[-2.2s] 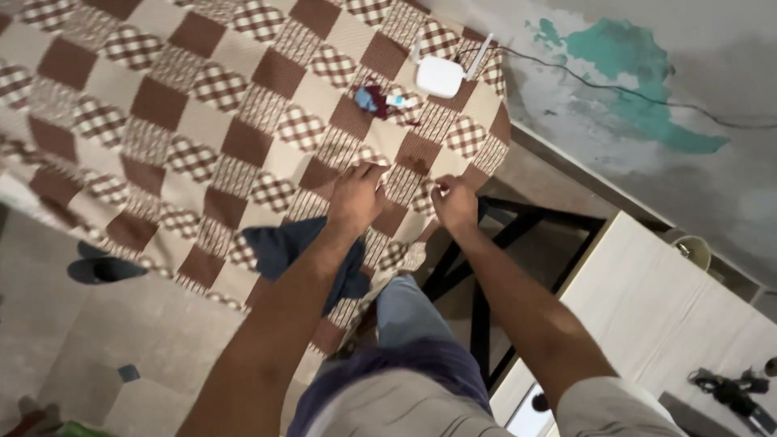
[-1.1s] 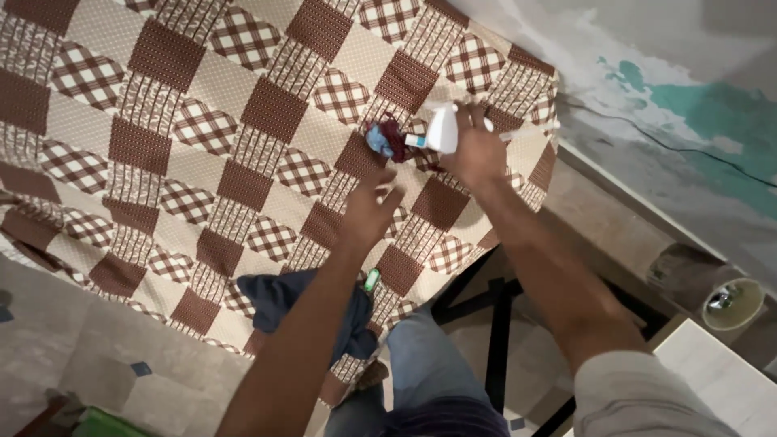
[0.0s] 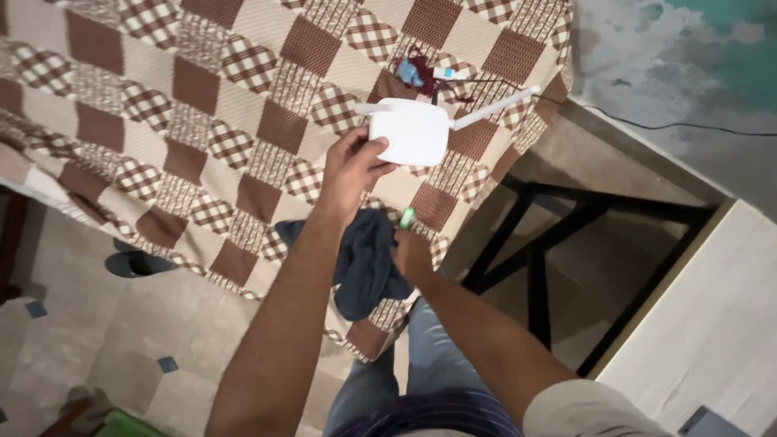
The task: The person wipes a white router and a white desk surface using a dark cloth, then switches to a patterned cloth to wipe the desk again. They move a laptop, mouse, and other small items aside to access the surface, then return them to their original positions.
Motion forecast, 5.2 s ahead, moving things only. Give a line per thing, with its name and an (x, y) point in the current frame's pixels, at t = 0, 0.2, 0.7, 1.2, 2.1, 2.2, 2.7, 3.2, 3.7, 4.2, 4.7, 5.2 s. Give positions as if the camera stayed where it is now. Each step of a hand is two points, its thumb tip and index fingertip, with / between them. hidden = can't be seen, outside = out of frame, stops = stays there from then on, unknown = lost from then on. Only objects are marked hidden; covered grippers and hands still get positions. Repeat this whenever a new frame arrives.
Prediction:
white router with two antennas: (409, 132) (396, 182) (475, 312) outside outside outside outside outside outside outside outside outside
dark blue-grey cloth: (364, 261) (367, 274) outside outside outside outside outside outside outside outside outside outside
left hand: (381, 139)/(385, 135) (368, 180)/(375, 162) (431, 272)/(444, 251) (495, 382)/(549, 368) outside outside outside outside outside outside/(700, 417) (648, 429)/(616, 343) outside
right hand: (388, 249)/(393, 235) (391, 248)/(395, 239) (518, 413)/(544, 408) outside outside outside outside outside outside outside outside outside

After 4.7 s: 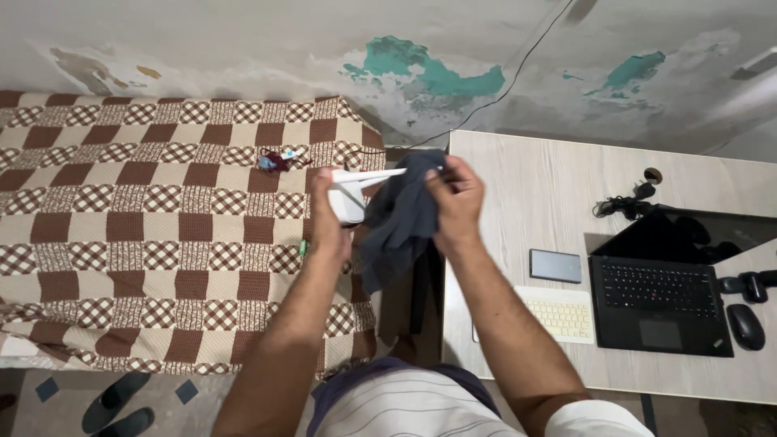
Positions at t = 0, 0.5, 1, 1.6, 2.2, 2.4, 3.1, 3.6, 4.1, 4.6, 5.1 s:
white router with two antennas: (347, 199) (356, 194) (345, 207) (373, 199) (377, 199) (386, 196) (405, 203) (413, 205) (398, 185) (415, 200) (409, 201)
dark blue-grey cloth: (403, 218) (412, 209) (423, 226) (404, 239) (412, 198) (425, 221) (421, 257) (435, 219) (432, 277) (435, 271) (452, 251)
left hand: (322, 175)/(334, 173) (286, 175)/(358, 161) (292, 183)/(350, 180) (364, 183)/(380, 180) (359, 193)/(378, 181) (365, 198)/(387, 175) (433, 234)/(399, 175) (449, 241)/(404, 174) (421, 217)/(391, 162) (422, 232)/(424, 184) (416, 230)/(404, 176)
right hand: (427, 175)/(432, 163) (416, 181)/(431, 162) (481, 160)/(486, 157) (399, 201)/(399, 189) (407, 212)/(399, 194) (432, 185)/(432, 174) (422, 190)/(426, 182) (428, 195)/(428, 184) (472, 239)/(473, 234) (437, 201)/(439, 195) (452, 214)/(450, 210)

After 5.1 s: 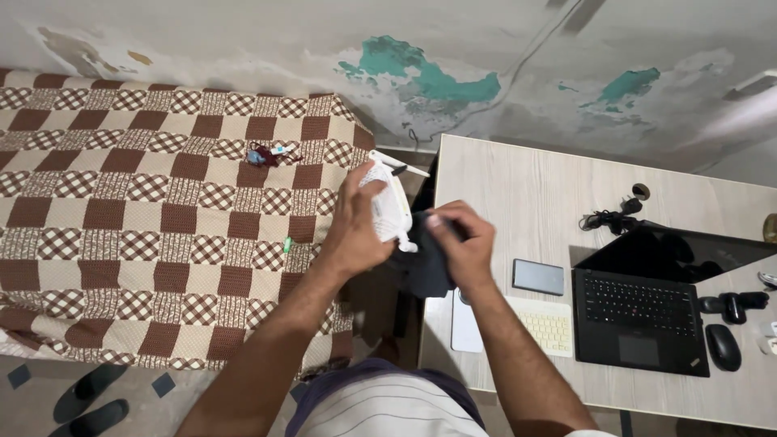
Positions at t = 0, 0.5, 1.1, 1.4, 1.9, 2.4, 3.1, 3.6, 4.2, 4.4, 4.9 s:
white router with two antennas: (387, 204) (358, 185) (452, 138) (481, 141) (472, 173) (471, 173) (472, 164) stops
dark blue-grey cloth: (427, 257) (473, 249) (443, 252) (437, 250) (433, 237) (437, 236) (436, 223) (436, 217) (438, 220) (446, 218) (422, 209)
left hand: (394, 233)/(383, 178) (368, 188)/(368, 176) (442, 132)/(445, 131) (476, 132)/(470, 129) (464, 164)/(456, 166) (464, 165)/(443, 160) (449, 151)/(449, 143) (452, 146)/(451, 141) (459, 168)/(452, 168) (454, 192)/(452, 198) (424, 187)/(421, 194)
right hand: (430, 220)/(428, 215) (528, 192)/(522, 189) (458, 218)/(453, 212) (455, 219)/(450, 216) (451, 213)/(445, 212) (456, 213)/(449, 212) (445, 182)/(477, 168) (447, 186)/(478, 166) (456, 186)/(474, 178) (468, 186)/(472, 183) (431, 229)/(450, 216)

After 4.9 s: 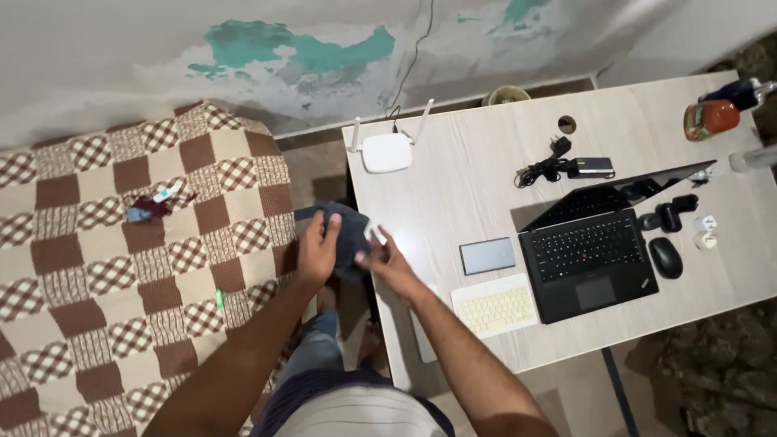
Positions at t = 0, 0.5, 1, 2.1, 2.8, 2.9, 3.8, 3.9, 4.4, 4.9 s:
dark blue-grey cloth: (345, 237) (334, 283) (270, 352) outside outside outside outside outside outside outside
left hand: (336, 216)/(337, 220) (306, 297)/(290, 287) (175, 384)/(168, 395) outside outside outside outside outside outside outside
right hand: (361, 256)/(379, 226) (377, 281)/(366, 276) (332, 384)/(334, 364) outside outside outside outside outside outside outside

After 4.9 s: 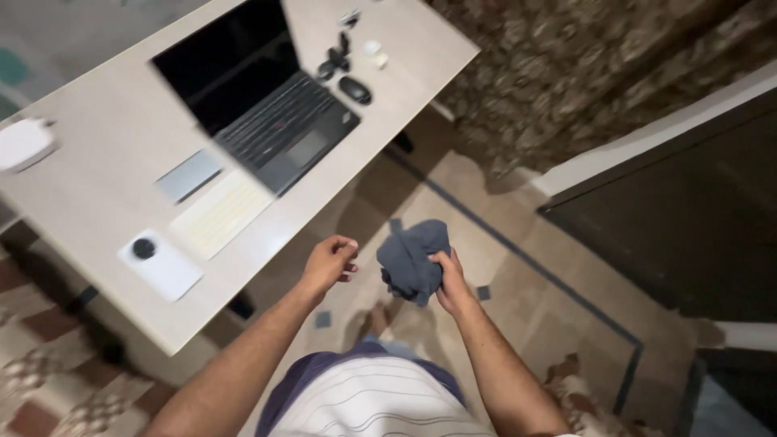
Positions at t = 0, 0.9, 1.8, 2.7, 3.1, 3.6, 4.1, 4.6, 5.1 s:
dark blue-grey cloth: (413, 260) (463, 79) (427, 10) stops
grey oval earbud case: (325, 70) (325, 70) (326, 60) (324, 68) (324, 66) (324, 60) (329, 52) (327, 56) (326, 59)
left hand: (355, 244)/(356, 246) (390, 94)/(388, 98) (335, 50)/(331, 48) (323, 60)/(318, 56) (321, 60)/(318, 57) (323, 57)/(316, 49) (336, 48)/(328, 40) (337, 50)/(328, 43) (323, 63)/(319, 55)
right hand: (433, 256)/(431, 240) (470, 71)/(479, 61) (384, 12)/outside (342, 50)/(333, 34) (342, 49)/(333, 39) (348, 40)/(327, 12) (353, 22)/(344, 18) stops

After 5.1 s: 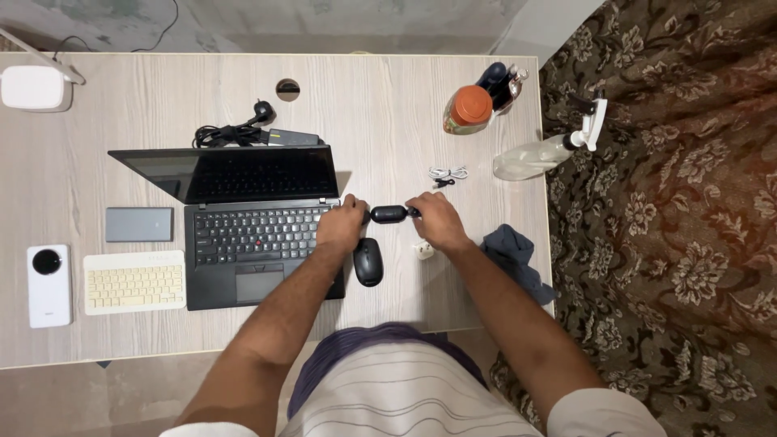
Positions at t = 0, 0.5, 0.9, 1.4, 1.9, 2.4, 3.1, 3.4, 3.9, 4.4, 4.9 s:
dark blue-grey cloth: (515, 259) (515, 259) (515, 259) (515, 259) (515, 259) (515, 259) (515, 259) (539, 292) (502, 295) (470, 281) (470, 281)
cream plug adapter: (424, 250) (424, 250) (424, 250) (404, 246) (389, 237) stops
white plug adapter: hidden hidden (431, 232) (425, 238) (414, 239) (406, 233) stops
coiled white cable: (448, 172) (448, 172) (448, 172) (448, 172) (448, 172) (448, 172) (448, 172) (448, 172) (448, 172) (453, 171) (430, 173)
left hand: (354, 222)/(360, 210) (355, 223)/(364, 208) (408, 264)/(410, 246) (401, 258)/(401, 242) (387, 249)/(384, 235) (388, 248)/(387, 230) (391, 248)/(387, 228) (412, 276)/(421, 264) (429, 285)/(436, 275) (444, 190)/(446, 183) (417, 178)/(420, 171)
right hand: (417, 219)/(408, 205) (411, 224)/(407, 203) (447, 247)/(438, 219) (421, 250)/(436, 236) (414, 252)/(419, 230) (414, 245)/(411, 224) (427, 244)/(429, 224) (485, 261)/(514, 238) (450, 263)/(469, 239) (462, 219)/(464, 208) (442, 190)/(441, 179)

